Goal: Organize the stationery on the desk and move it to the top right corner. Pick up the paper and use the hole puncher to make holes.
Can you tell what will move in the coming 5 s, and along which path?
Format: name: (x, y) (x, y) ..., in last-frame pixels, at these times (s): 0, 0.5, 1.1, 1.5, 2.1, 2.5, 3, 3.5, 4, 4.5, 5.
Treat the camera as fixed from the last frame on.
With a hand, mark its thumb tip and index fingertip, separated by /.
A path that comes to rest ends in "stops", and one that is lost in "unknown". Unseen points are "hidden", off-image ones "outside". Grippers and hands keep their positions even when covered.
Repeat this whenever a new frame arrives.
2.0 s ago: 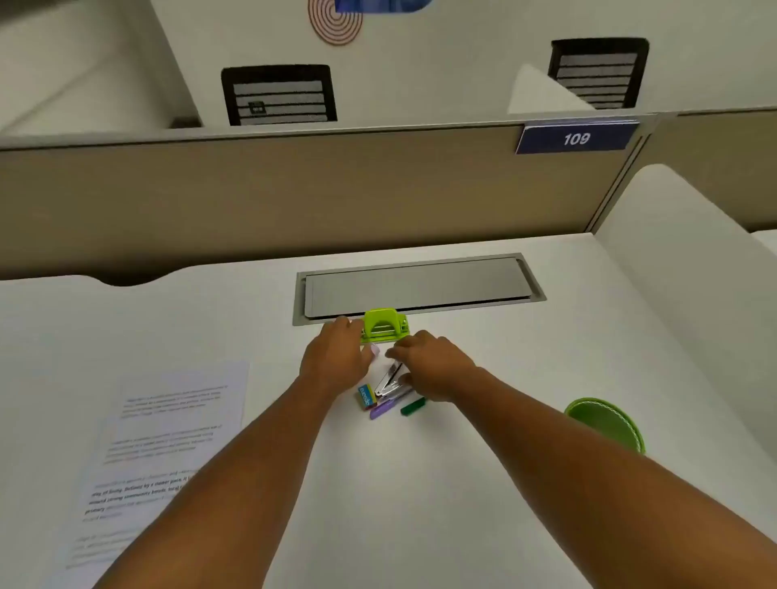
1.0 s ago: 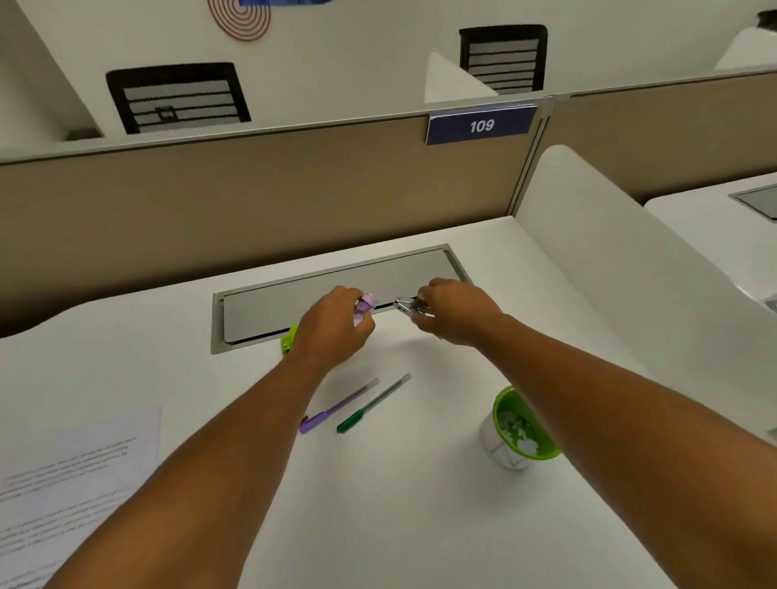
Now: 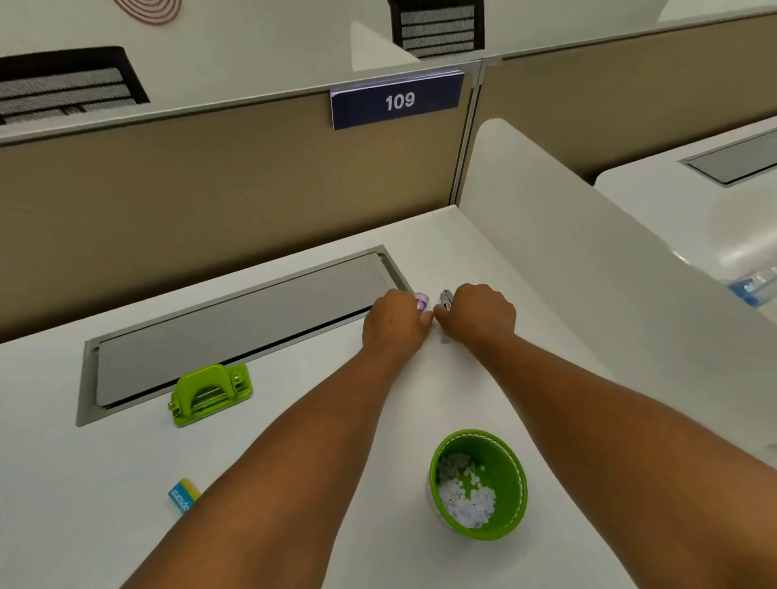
silver metal stapler: (446, 301) (456, 313) stops
multicolored eraser: (185, 494) (186, 494) (189, 493) (193, 485) (264, 380) (379, 350) (407, 349) (403, 356) stops
purple and green pens: (305, 441) (305, 441) (287, 445) (296, 444) (370, 342) (434, 331) (437, 334) stops
left hand: (424, 304)/(421, 320) (320, 339)/(317, 331) (173, 490)/(196, 440) (193, 492)/(204, 458) (279, 380)/(257, 375) (385, 353)/(367, 349) (418, 350)/(394, 343) (372, 357)/(358, 341) (226, 440)/(219, 419) outside outside
right hand: (442, 305)/(458, 311) (352, 333)/(355, 316) (273, 485)/(247, 458) (277, 477)/(277, 458) (349, 352)/(365, 355) (427, 329)/(437, 325) (435, 324)/(448, 321) (415, 325)/(417, 327) (267, 410)/(271, 392) (62, 572)/(77, 550) outside

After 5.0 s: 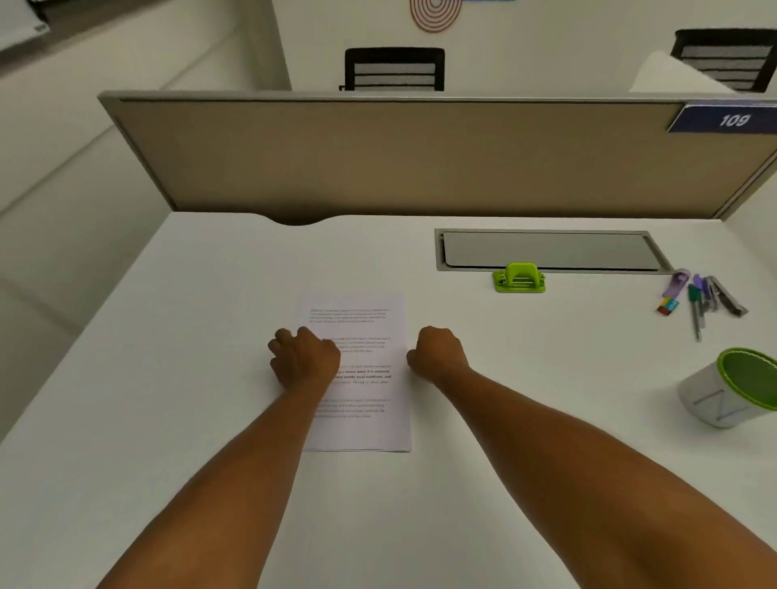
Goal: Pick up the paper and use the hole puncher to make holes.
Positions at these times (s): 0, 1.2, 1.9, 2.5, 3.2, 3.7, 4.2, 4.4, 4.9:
printed paper sheets: (354, 372) (357, 370) (456, 364) (504, 370) (522, 350) (524, 347) (525, 347) (523, 344) (524, 340)
left hand: (323, 340)/(304, 340) (289, 359)/(292, 365) (420, 316)/(422, 310) (493, 312)/(493, 308) (516, 250)/(518, 245) (515, 262)/(518, 256) stops
right hand: (422, 355)/(425, 356) (412, 357)/(408, 356) (525, 377)/(518, 372) (579, 388)/(570, 374) (571, 377)/(574, 365) (570, 373)/(575, 361) (563, 372)/(569, 362) stops

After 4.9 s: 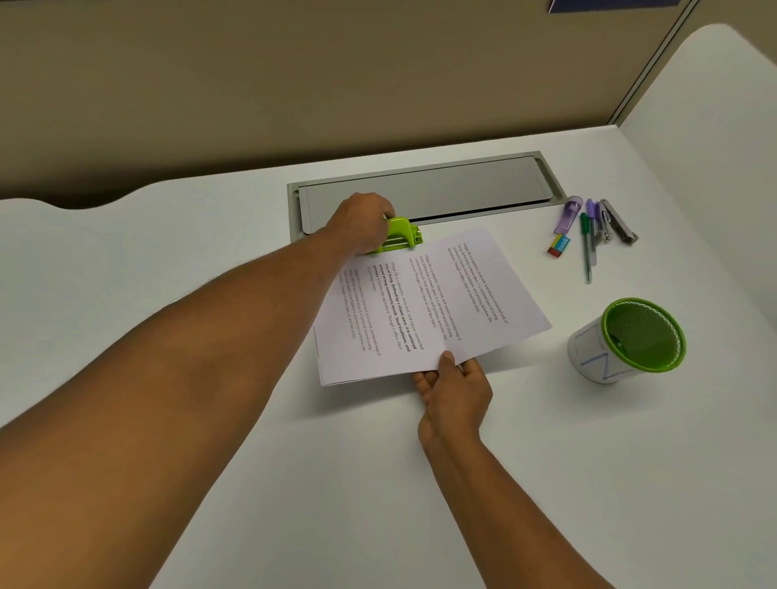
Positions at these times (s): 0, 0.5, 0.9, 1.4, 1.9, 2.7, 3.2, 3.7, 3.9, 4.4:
printed paper sheets: (419, 305) (412, 300) (408, 300) (413, 301) (407, 300) (405, 301) (410, 313) (414, 326) (428, 332) (435, 326)
left hand: (389, 220)/(389, 210) (388, 220)/(389, 212) (387, 217)/(386, 210) (422, 180)/(401, 171) (426, 191)/(409, 164) (430, 185)/(411, 164) (435, 188)/(422, 167) (430, 184)/(418, 163) (411, 197)/(406, 177) (400, 248)/(392, 245)
right hand: (443, 352)/(447, 339) (436, 342)/(437, 330) (426, 341)/(430, 328) (429, 342)/(434, 328) (427, 341)/(432, 325) (426, 342)/(428, 327) (428, 359)/(427, 344) (444, 374)/(447, 355) (466, 380)/(468, 360) (506, 367)/(496, 348)

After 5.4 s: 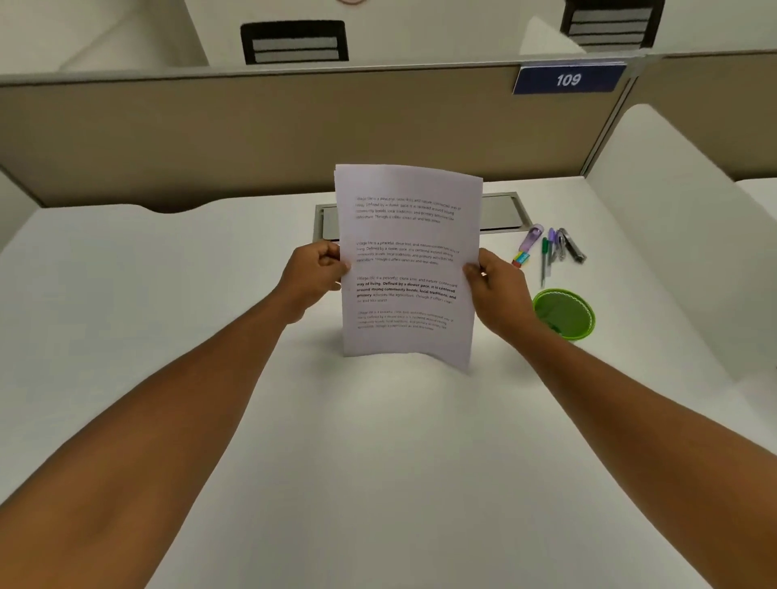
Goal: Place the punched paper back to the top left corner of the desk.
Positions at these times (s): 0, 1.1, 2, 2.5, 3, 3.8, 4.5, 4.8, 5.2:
printed paper sheets: (408, 264) (390, 258) (385, 248) (387, 253) (400, 241) (321, 209) (254, 260) (248, 252) (254, 249)
left hand: (346, 262)/(347, 258) (332, 271)/(330, 258) (320, 255)/(318, 251) (330, 266)/(331, 255) (335, 265)/(340, 252) (258, 233)/(262, 233) (196, 259)/(201, 262) (194, 243)/(200, 246) (201, 238)/(202, 244)
right hand: (472, 264)/(461, 265) (452, 261)/(446, 258) (455, 236)/(450, 241) (448, 267)/(441, 265) (457, 261)/(451, 258) (390, 223)/(380, 223) (305, 253)/(303, 256) (296, 245)/(292, 255) (300, 242)/(299, 245)

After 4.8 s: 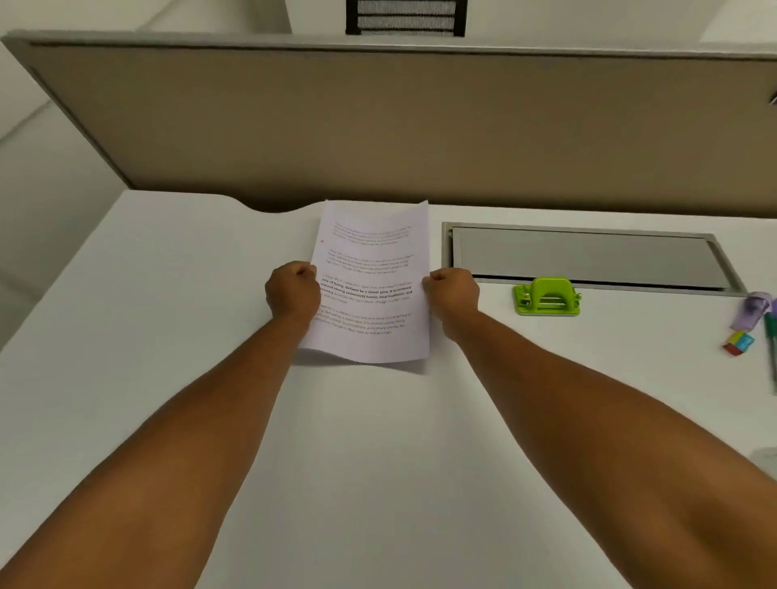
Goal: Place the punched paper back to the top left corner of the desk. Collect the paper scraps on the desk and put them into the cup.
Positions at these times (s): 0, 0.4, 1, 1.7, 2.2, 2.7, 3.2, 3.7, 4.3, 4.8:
left hand: (308, 265)/(312, 267) (313, 257)/(311, 262) (311, 264)/(313, 273) (385, 288)/(380, 278) (550, 403)/(549, 378) (543, 454)/(525, 406) (557, 467)/(529, 411) (565, 473)/(531, 414) (567, 479)/(527, 413) (571, 489)/(530, 417)
right hand: (431, 282)/(427, 297) (432, 276)/(428, 279) (432, 272)/(434, 278) (493, 301)/(489, 307) (659, 401)/(643, 392) (576, 445)/(563, 421) (614, 449)/(601, 444) (593, 459)/(570, 426) (609, 479)/(586, 449) (670, 490)/(650, 473)

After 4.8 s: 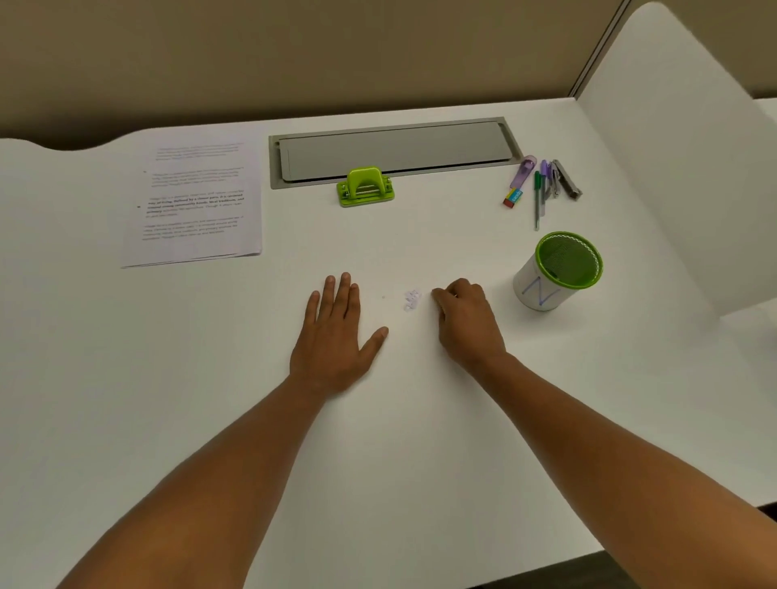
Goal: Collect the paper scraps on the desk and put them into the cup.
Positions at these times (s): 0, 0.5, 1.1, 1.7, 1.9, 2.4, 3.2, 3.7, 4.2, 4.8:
tiny paper scraps: (412, 299) (408, 300) (404, 302) (417, 294) (448, 261) (419, 305) (419, 305) (419, 305) (413, 309) (407, 314)
right hand: (454, 310)/(445, 304) (404, 310)/(389, 294) (411, 300)/(410, 303) (417, 286)/(419, 290) (448, 262)/(449, 264) (578, 235)/(576, 238) (584, 258)/(575, 256) (578, 254)/(576, 252) (410, 253)/(408, 244) (422, 290)/(417, 282)

